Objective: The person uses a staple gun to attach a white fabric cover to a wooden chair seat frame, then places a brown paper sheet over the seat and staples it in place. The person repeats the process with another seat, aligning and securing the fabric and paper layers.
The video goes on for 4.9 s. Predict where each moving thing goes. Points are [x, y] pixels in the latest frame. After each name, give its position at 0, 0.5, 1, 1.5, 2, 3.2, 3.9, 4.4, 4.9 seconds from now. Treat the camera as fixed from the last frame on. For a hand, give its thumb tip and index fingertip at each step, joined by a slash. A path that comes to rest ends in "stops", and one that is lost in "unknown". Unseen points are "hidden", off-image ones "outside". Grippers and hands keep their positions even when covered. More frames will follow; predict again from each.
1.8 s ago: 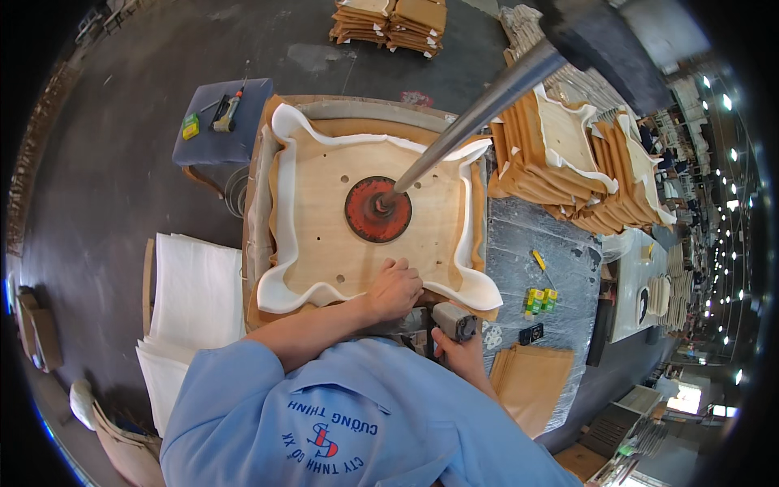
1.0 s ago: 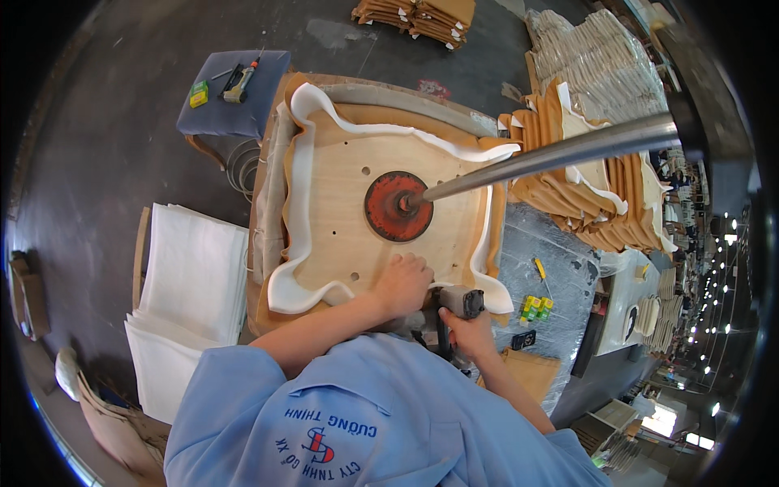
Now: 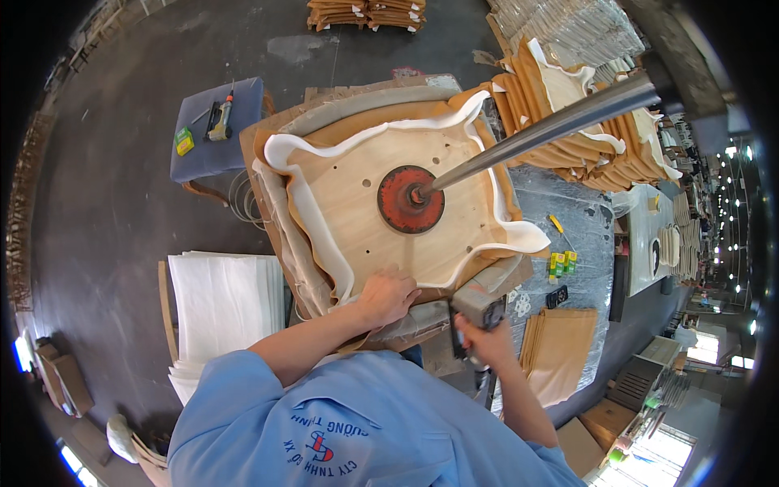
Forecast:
grey pneumatic staple gun: [475, 310] [444, 311] [468, 320] [500, 277] [492, 266] [478, 287] [472, 292] [465, 300] [467, 304]
left hand: [418, 295]/[408, 295] [421, 290]/[410, 291] [443, 267]/[437, 270] [465, 266]/[459, 263] [463, 265]/[460, 263] [453, 277]/[450, 274] [445, 282]/[439, 280] [442, 285]/[437, 282] [437, 285]/[433, 280]
right hand: [457, 319]/[469, 288] [423, 322]/[438, 297] [448, 324]/[465, 296] [486, 290]/[493, 266] [478, 283]/[487, 264] [461, 295]/[468, 287] [456, 302]/[463, 292] [447, 310]/[455, 305] [448, 313]/[460, 289]

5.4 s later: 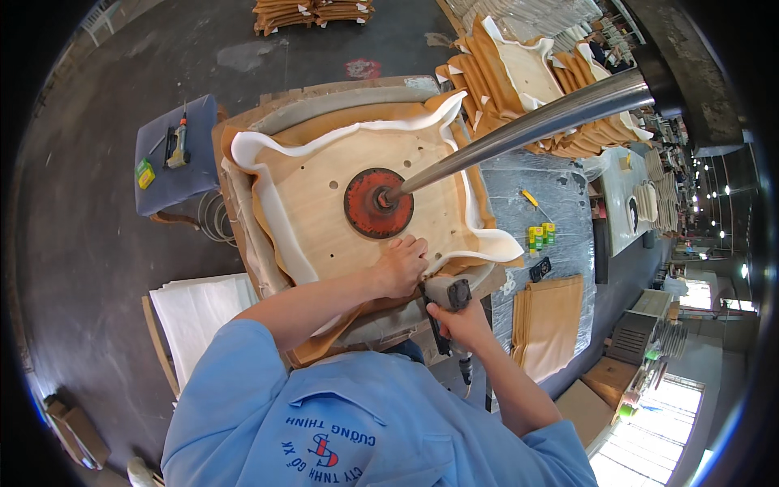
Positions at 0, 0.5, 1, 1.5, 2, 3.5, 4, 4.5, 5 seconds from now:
grey pneumatic staple gun: [446, 293] [445, 296] [441, 296] [442, 300] [433, 302] [435, 309] [437, 310] [441, 324] [487, 307]
left hand: [420, 278]/[416, 275] [411, 275]/[405, 271] [410, 285]/[406, 282] [411, 284]/[405, 280] [406, 283]/[400, 275] [401, 286]/[396, 278] [406, 288]/[403, 284] [356, 284]/[358, 280] [354, 306]/[350, 298]
right hand: [429, 308]/[436, 285] [426, 310]/[437, 281] [424, 308]/[429, 292] [423, 314]/[434, 286] [413, 312]/[425, 289] [417, 324]/[429, 292] [417, 323]/[431, 292] [422, 333]/[440, 304] [466, 314]/[489, 285]

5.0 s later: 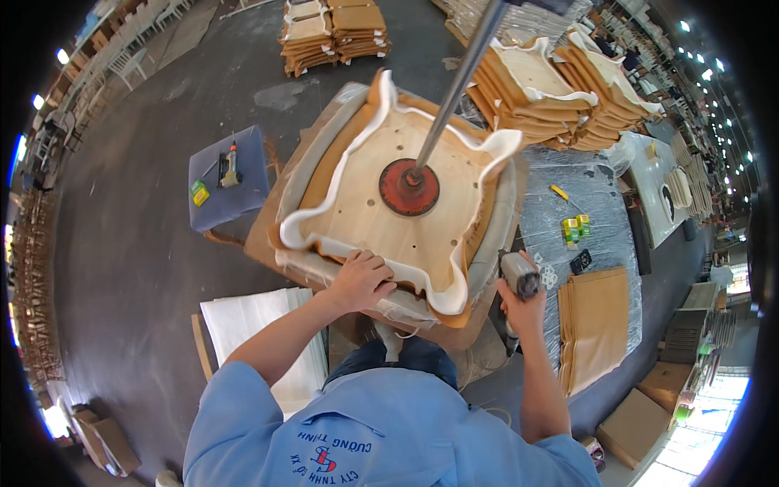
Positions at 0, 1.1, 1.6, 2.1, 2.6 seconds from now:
grey pneumatic staple gun: [519, 276] [500, 272] [487, 254] [485, 249] [480, 239]
left hand: [393, 286]/[390, 279] [459, 260]/[451, 262] [459, 263]/[454, 264] [460, 263]/[454, 260] [420, 299]/[411, 296]
right hand: [498, 284]/[518, 255] [485, 283]/[491, 258] [474, 264]/[477, 254] [470, 259]/[475, 257] [467, 254]/[478, 251]

